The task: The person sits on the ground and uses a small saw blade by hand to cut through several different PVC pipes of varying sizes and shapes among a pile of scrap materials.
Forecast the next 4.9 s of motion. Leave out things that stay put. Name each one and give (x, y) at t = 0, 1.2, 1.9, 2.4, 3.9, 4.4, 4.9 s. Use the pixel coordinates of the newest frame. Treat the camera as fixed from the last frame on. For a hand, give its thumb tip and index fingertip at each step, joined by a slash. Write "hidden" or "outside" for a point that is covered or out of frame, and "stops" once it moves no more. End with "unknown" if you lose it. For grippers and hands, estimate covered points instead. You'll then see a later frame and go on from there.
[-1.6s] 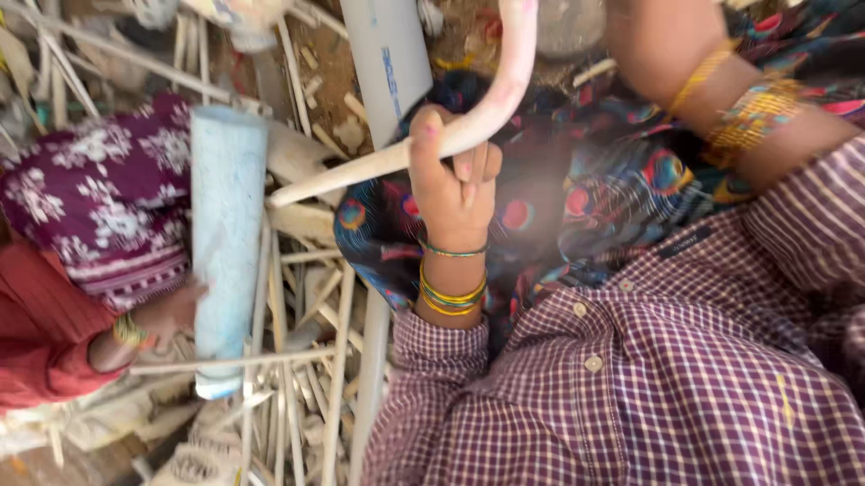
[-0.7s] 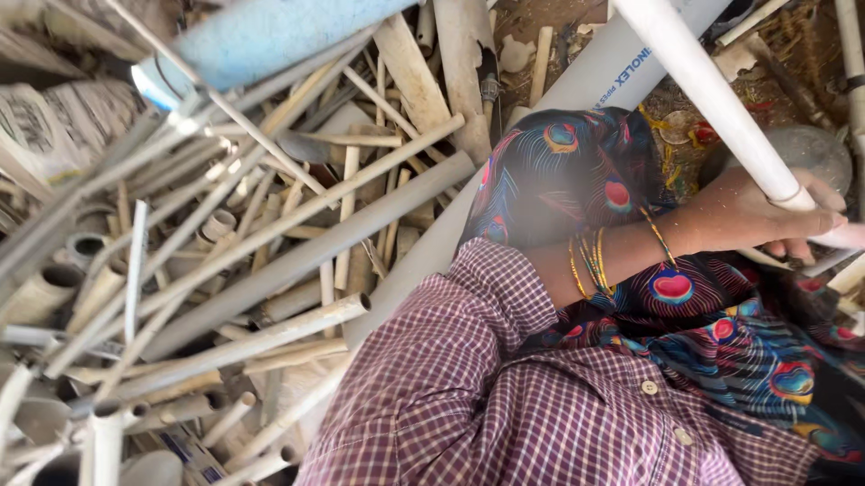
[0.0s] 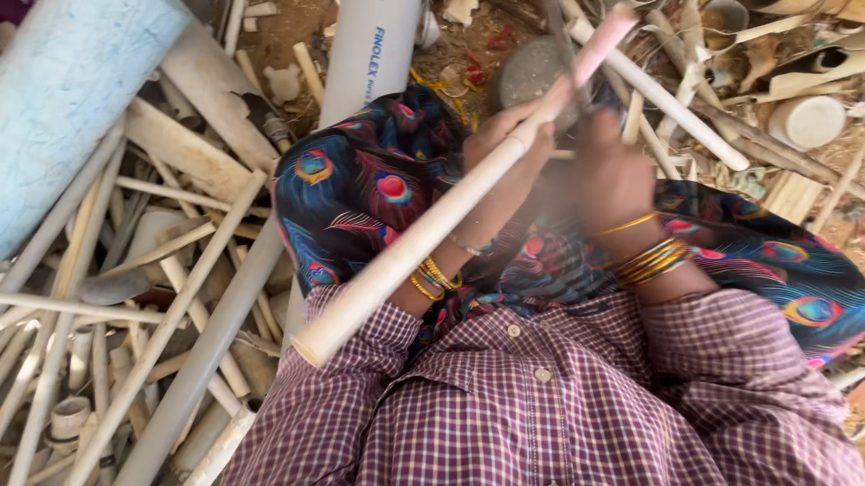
bent white PVC pipe with pink end: (503, 157) (522, 173) (521, 171) (528, 180) (531, 175) (543, 154) (477, 109)
metal knife blade with green handle: (573, 70) (540, 93) (535, 98) (541, 113) (543, 110) (599, 67) (709, 53)
left hand: (548, 128)/(541, 104) (542, 136)/(547, 101) (552, 131)/(563, 106) (552, 133)/(557, 98) (554, 133)/(552, 100) (559, 121)/(563, 88) (524, 87)/(522, 68)
right hand: (566, 146)/(584, 133) (567, 134)/(573, 113) (564, 137)/(568, 130) (570, 143)/(575, 131) (552, 135)/(562, 125) (584, 99)/(598, 91) (668, 102)/(673, 99)

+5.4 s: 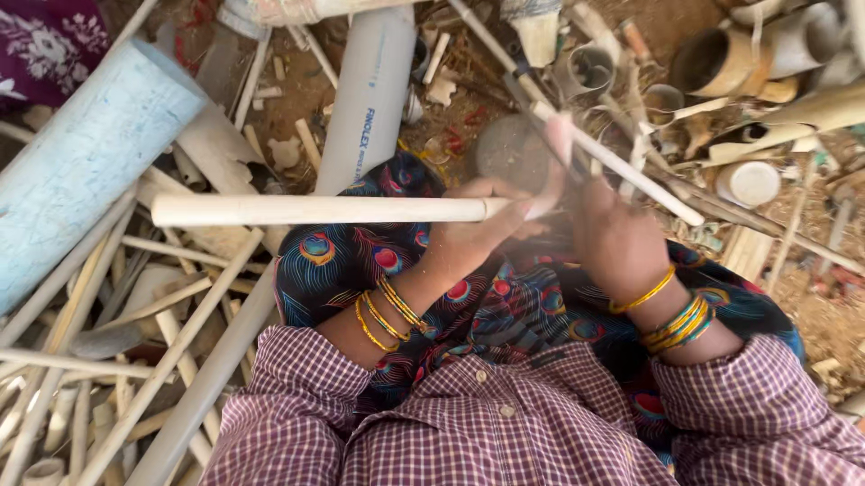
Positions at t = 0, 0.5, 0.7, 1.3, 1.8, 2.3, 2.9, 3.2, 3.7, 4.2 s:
bent white PVC pipe with pink end: (446, 209) (465, 258) (463, 259) (500, 256) (485, 248) (474, 256) (452, 284) (450, 288) (477, 284) (500, 255)
metal knife blade with green handle: (557, 151) (539, 201) (534, 217) (584, 174) (552, 182) (553, 232) (546, 223) (542, 219) (537, 212) (553, 199)
left hand: (524, 211)/(525, 204) (523, 240)/(513, 230) (520, 236)/(514, 223) (543, 246)/(544, 235) (536, 237)/(541, 227) (525, 243)/(526, 237) (523, 232)/(517, 243) (519, 239)/(517, 242) (519, 235)/(519, 234) (512, 258)/(520, 241)
right hand: (577, 208)/(585, 196) (575, 235)/(585, 228) (571, 249)/(575, 238) (592, 216)/(611, 218) (565, 237)/(586, 238) (561, 254)/(561, 228) (558, 249)/(564, 247) (547, 256)/(558, 246) (543, 243)/(556, 233) (557, 231)/(576, 231)

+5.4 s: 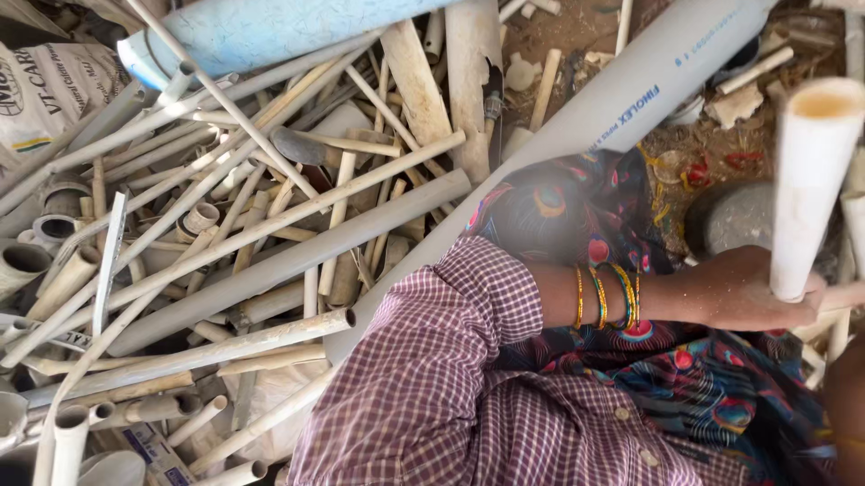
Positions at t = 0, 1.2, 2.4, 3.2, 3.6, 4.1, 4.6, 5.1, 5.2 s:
bent white PVC pipe with pink end: (795, 263) (720, 230) (730, 199) (768, 255) (769, 239) (750, 236) (746, 232) (753, 246) (769, 244)
metal knife blade with green handle: hidden hidden (854, 274) hidden hidden hidden (828, 312) outside outside
left hand: (811, 311)/(801, 316) (794, 295)/(795, 309) (799, 253)/(813, 269) (814, 323)/(813, 333) (814, 319)/(811, 331) (821, 297)/(835, 317) (818, 279)/(831, 308) (822, 289)/(835, 323) (830, 299)/(837, 336)
right hand: (810, 328)/(831, 335) (774, 334)/(791, 349) (837, 311)/outside (845, 330)/(862, 346) (836, 346)/(832, 367) (854, 341)/(825, 371) (813, 349)/(827, 368) (854, 370)/(839, 393) (852, 386)/(830, 401)

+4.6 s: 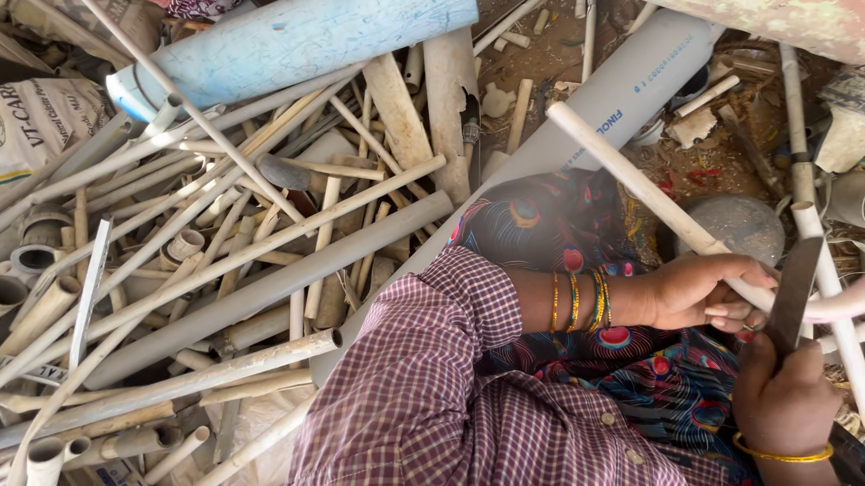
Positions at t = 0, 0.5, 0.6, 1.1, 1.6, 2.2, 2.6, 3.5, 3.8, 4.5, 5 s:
bent white PVC pipe with pink end: (696, 236) (708, 250) (721, 247) (708, 254) (727, 275) (777, 323) (735, 248) (731, 272) (735, 273) (732, 276) (720, 277)
metal knife blade with green handle: (788, 311) (864, 345) (841, 360) (856, 374) outside outside outside (782, 299) (794, 294) (862, 311) (861, 285)
left hand: (765, 275)/(781, 301) (773, 286)/(790, 318) (781, 294)/(794, 331) (769, 289)/(794, 323) (774, 306)/(781, 342) (787, 346)/(838, 318) (773, 278)/(810, 247) (769, 300)/(790, 281) (780, 303)/(804, 280) (773, 309)/(808, 286) (767, 311)/(797, 286)
right hand: (779, 347)/(796, 366) (817, 364)/(808, 390) (816, 380)/(801, 399) (821, 362)/(818, 380) outside/(840, 350) outside outside (808, 335)/(824, 337) (804, 338)/(822, 339) (803, 342)/(827, 347) (807, 345)/(820, 347)

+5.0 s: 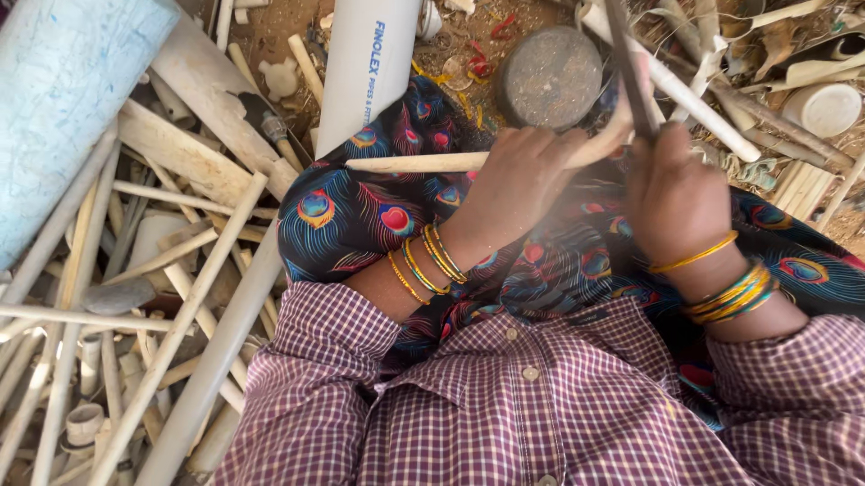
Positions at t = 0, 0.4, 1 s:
metal knife blade with green handle: (635, 94) (602, 121) (579, 131)

